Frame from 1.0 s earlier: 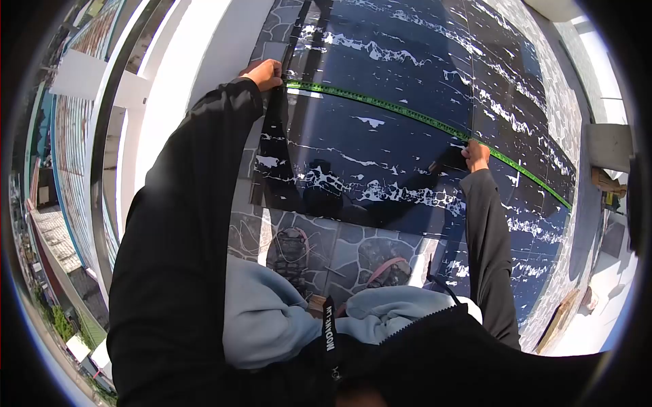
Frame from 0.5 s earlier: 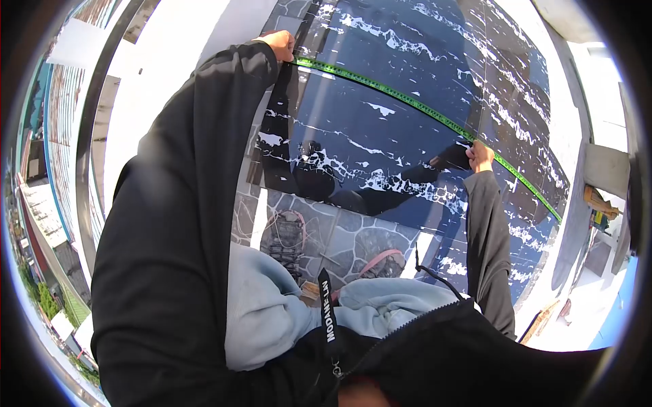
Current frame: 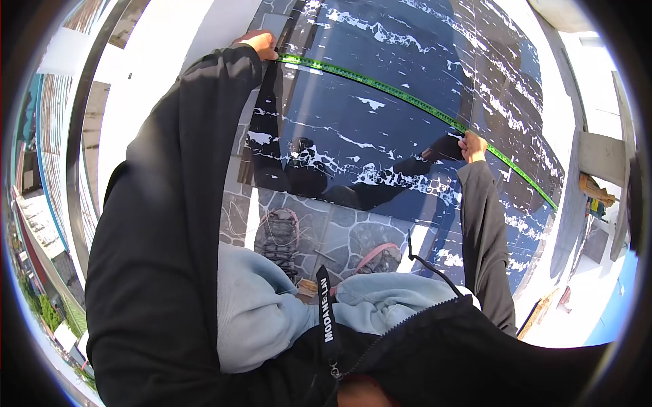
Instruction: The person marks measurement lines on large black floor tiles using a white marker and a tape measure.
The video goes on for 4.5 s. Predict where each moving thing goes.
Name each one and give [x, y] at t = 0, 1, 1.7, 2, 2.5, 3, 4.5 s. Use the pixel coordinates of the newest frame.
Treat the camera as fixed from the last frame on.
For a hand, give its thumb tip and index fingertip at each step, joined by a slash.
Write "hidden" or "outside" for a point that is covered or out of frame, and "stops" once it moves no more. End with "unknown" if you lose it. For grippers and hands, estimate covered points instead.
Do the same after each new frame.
green tape measure: [416, 102] [471, 136] [479, 143] [476, 140] [476, 141] [475, 140] [423, 105]
right hand: [467, 133]/[466, 135] [455, 147]/[466, 135] [455, 145]/[466, 136] [452, 146]/[466, 136] [458, 147]/[466, 138] [456, 148]/[466, 137] [449, 138]/[457, 126]

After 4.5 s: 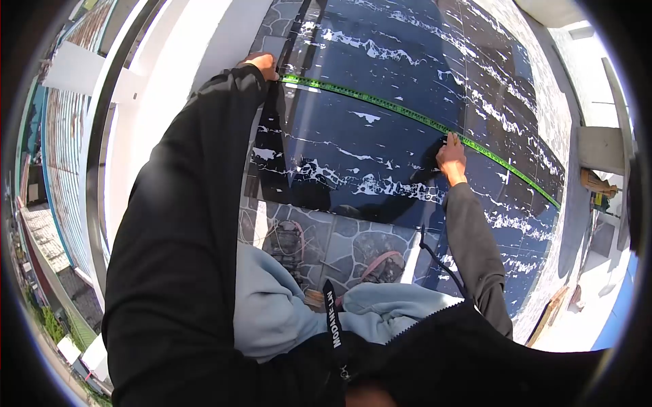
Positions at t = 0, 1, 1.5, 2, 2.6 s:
green tape measure: [416, 115] [415, 116] [459, 132] [541, 197] hidden
left hand: [275, 76]/[268, 70] [275, 76]/[270, 69] [278, 72]/[273, 70] [287, 86]/[274, 88] unknown
right hand: [444, 145]/[451, 133] [447, 145]/[455, 132] [472, 144]/[464, 146] [552, 194]/[547, 190] unknown

